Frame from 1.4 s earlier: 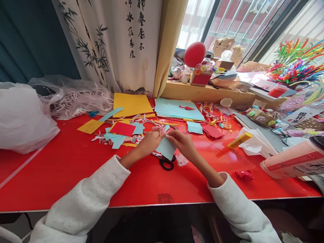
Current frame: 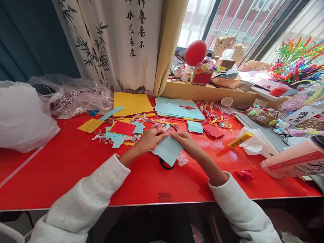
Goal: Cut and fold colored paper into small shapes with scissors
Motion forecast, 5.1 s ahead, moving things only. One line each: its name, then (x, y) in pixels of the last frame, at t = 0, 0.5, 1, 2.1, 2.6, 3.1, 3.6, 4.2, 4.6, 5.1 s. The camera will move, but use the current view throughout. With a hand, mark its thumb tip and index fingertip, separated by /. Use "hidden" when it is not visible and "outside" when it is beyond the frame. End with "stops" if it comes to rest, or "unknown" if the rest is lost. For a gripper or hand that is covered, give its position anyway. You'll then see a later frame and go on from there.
light blue paper square: (168, 151) (168, 152) (164, 152) (165, 155) (167, 152) (167, 153) (166, 151) (168, 153) (169, 154) (169, 158)
left hand: (169, 134)/(166, 139) (168, 137)/(169, 138) (169, 136)/(167, 139) (170, 142)/(167, 143) (171, 136)/(167, 139) (172, 136)/(162, 143) (171, 136)/(162, 141) (172, 137)/(163, 143) (172, 142)/(165, 144) (170, 145)/(166, 146)
right hand: (169, 132)/(170, 143) (168, 135)/(166, 143) (166, 138)/(168, 144) (166, 138)/(166, 147) (167, 136)/(171, 143) (168, 140)/(168, 141) (166, 138)/(167, 142) (166, 141)/(169, 147) (167, 137)/(166, 148) (165, 141)/(168, 150)

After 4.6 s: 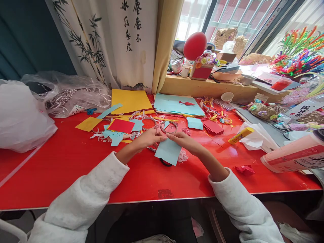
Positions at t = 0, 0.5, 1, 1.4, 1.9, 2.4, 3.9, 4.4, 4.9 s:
light blue paper square: (168, 151) (168, 155) (168, 153) (170, 151) (169, 152) (171, 150) (166, 160) (168, 154) (169, 154)
left hand: (170, 139)/(164, 141) (169, 142)/(165, 143) (172, 137)/(163, 147) (171, 134)/(163, 141) (172, 141)/(162, 145) (171, 140)/(167, 140) (168, 148)/(165, 147) (171, 136)/(167, 145) (171, 139)/(164, 145)
right hand: (166, 134)/(165, 145) (164, 138)/(167, 147) (164, 138)/(170, 145) (166, 137)/(167, 140) (165, 139)/(170, 146) (166, 135)/(172, 142) (164, 143)/(172, 149) (168, 138)/(170, 144) (168, 139)/(169, 142)

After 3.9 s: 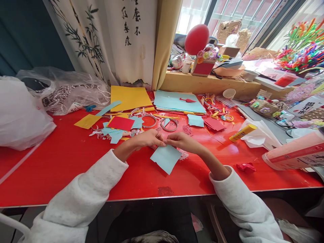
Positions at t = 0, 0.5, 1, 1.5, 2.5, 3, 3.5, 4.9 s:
light blue paper square: (166, 158) (168, 151) (169, 151) (170, 152) (169, 152) (169, 149) (170, 147) (166, 144)
left hand: (168, 145)/(165, 145) (171, 134)/(167, 143) (171, 136)/(164, 143) (170, 140)/(164, 143) (169, 143)/(163, 145) (169, 142)/(165, 142) (171, 136)/(164, 141) (168, 135)/(162, 139)
right hand: (164, 141)/(172, 147) (168, 136)/(170, 141) (168, 137)/(169, 140) (167, 136)/(177, 142) (166, 139)/(170, 143) (167, 137)/(168, 141) (168, 135)/(168, 138) (168, 135)/(166, 136)

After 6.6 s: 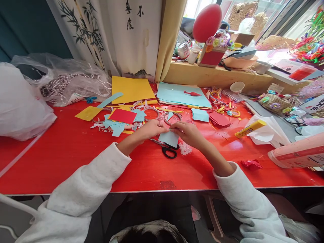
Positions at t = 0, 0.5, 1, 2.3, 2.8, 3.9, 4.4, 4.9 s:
light blue paper square: (169, 138) (169, 138) (168, 138) (168, 138) (168, 136) (169, 133) (168, 130) (169, 129)
left hand: (171, 131)/(164, 134) (170, 132)/(166, 135) (170, 133)/(167, 135) (170, 133)/(164, 137) (170, 131)/(160, 134) (169, 130)/(160, 133) (169, 129)/(161, 133) (168, 129)/(158, 129)

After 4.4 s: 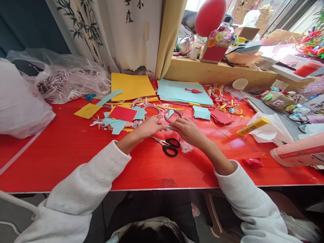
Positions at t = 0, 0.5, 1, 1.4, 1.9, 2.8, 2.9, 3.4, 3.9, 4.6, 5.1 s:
light blue paper square: (169, 128) (170, 127) (170, 127) (170, 126) (171, 127) (170, 123) (172, 124) (172, 125) (173, 122) (173, 121) (170, 128)
left hand: (170, 127)/(161, 130) (169, 127)/(158, 127) (169, 127)/(164, 131) (170, 125)/(165, 129) (169, 123)/(168, 127) (168, 119)/(164, 125) (169, 119)/(166, 123) (167, 120)/(169, 122) (171, 122)/(170, 121) (173, 125)/(174, 119) (175, 121)/(172, 119)
right hand: (171, 128)/(169, 128) (172, 126)/(170, 128) (172, 127)/(171, 128) (170, 127)/(171, 129) (171, 124)/(171, 132) (172, 121)/(169, 129) (173, 120)/(168, 130) (173, 125)/(172, 129) (173, 122)/(171, 124) (174, 124)/(174, 129) (176, 126)/(178, 131)

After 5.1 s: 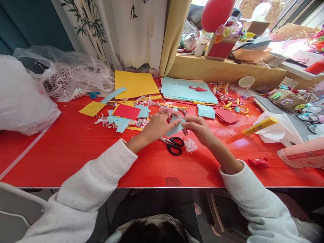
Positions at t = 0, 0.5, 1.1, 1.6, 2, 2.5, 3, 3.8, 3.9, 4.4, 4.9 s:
light blue paper square: (175, 126) (180, 119) (176, 119) (175, 117) (176, 129) stops
left hand: (180, 119)/(177, 118) (176, 110)/(177, 114) (171, 116)/(175, 111) (168, 114)/(168, 109) (177, 119)/(178, 118) (177, 121)/(176, 121) (178, 120)/(176, 122) (178, 119)/(170, 125) (178, 119)/(170, 126) (177, 121)/(171, 127) (178, 123)/(171, 127)
right hand: (181, 124)/(183, 130) (186, 121)/(191, 127) (183, 123)/(188, 128) (183, 122)/(189, 128) (176, 123)/(176, 123) (177, 120)/(177, 129) (178, 120)/(180, 126) (178, 119)/(181, 127) (179, 118)/(182, 127) (177, 119)/(181, 127) (178, 121)/(180, 126)

